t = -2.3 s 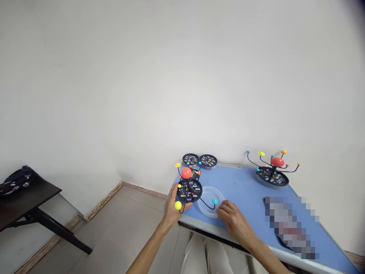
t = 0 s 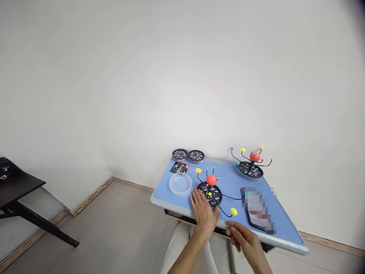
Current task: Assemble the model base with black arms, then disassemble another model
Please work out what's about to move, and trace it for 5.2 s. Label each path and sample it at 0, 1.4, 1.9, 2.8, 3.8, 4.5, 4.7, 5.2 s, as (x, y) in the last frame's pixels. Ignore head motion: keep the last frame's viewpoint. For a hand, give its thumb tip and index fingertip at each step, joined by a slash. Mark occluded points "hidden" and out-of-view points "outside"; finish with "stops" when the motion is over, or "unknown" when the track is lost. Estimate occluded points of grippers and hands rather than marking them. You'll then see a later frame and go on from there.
black solar system model base with arms: (210, 195) (208, 188) (208, 185) (208, 184) (208, 184) (211, 185) stops
red sun hemisphere: (210, 180) (210, 176) (210, 173) stops
red sun hemisphere: (213, 180) (213, 176) (213, 173) (213, 173) (212, 171) (212, 173) (212, 174) (211, 169)
yellow planet ball: (234, 212) (235, 203) (236, 196) (238, 193) stops
teal planet ball: (244, 197) (242, 184) (240, 177) (238, 175) hidden hidden (235, 161) (235, 161)
left hand: (215, 207)/(201, 188) (176, 193)/(179, 190) (179, 195)/(183, 196) (181, 194)/(183, 188) (201, 187)/(201, 178) (207, 180)/(208, 174) stops
right hand: (229, 225)/(226, 223) (209, 202)/(205, 200) (212, 196)/(207, 197) (214, 198)/(208, 196) (216, 164)/(214, 164) (207, 167)/(212, 168) (208, 168)/(212, 171) (206, 170)/(211, 171)

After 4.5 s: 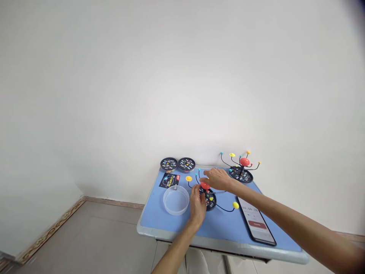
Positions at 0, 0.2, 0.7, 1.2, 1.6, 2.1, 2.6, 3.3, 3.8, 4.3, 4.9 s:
red sun hemisphere: (204, 186) (204, 187) (205, 184) (204, 183) (203, 183) (207, 175) (195, 210) (164, 203) (174, 202) (175, 204) (172, 206)
red sun hemisphere: (207, 185) (207, 186) (206, 181) (206, 181) (205, 181) (210, 173) (200, 208) (185, 197) (179, 202) (179, 204) (183, 203)
left hand: (202, 193)/(203, 185) (202, 191)/(205, 187) (202, 193)/(205, 186) (202, 193)/(207, 190) (202, 193)/(209, 193) (203, 192)/(203, 184) (206, 215)/(194, 198) (167, 206)/(167, 191) (171, 205)/(173, 204) (173, 207)/(173, 206) (173, 200)/(172, 197)
right hand: (201, 178)/(207, 179) (203, 180)/(207, 182) (201, 183)/(206, 182) (201, 185)/(206, 184) (204, 187)/(205, 186) (207, 179)/(202, 173) (194, 211)/(195, 210) (182, 200)/(181, 190) (179, 204)/(179, 199) (179, 206)/(179, 199) (183, 196)/(183, 192)

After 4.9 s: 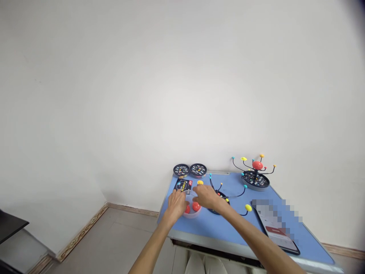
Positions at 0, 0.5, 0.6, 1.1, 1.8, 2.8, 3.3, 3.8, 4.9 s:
yellow planet ball: (249, 208) (249, 208) (249, 208) (249, 208) (242, 214) (219, 204) (191, 208) (196, 211) (196, 211)
left hand: (186, 202)/(185, 199) (210, 206)/(214, 200) (212, 204)/(215, 196) (225, 216)/(230, 211) (241, 218)/(246, 230) (244, 224)/(247, 221) (244, 228)/(239, 212) unknown
right hand: (195, 198)/(195, 194) (226, 180)/(229, 185) (228, 181)/(230, 186) (242, 195)/(244, 199) (246, 214)/(240, 217) (217, 205)/(215, 206) (194, 207)/(192, 208) (199, 200)/(199, 198) (248, 191)/(247, 196)

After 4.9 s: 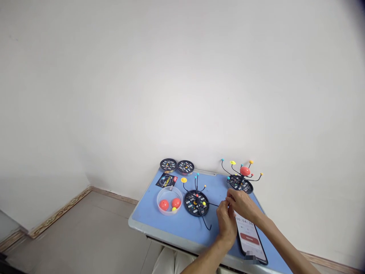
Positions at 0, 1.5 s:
left hand: (230, 203)/(236, 208) (231, 213)/(227, 197)

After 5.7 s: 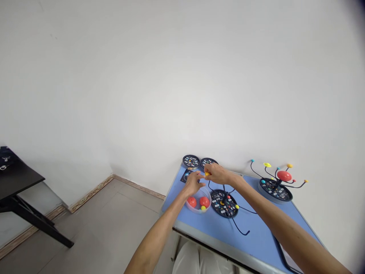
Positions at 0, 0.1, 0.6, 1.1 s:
left hand: (204, 183)/(205, 178) (196, 180)/(199, 177) (176, 187)/(181, 186) (201, 185)/(205, 184)
right hand: (206, 177)/(205, 174) (202, 181)/(200, 180) (189, 192)/(190, 190) (217, 166)/(216, 169)

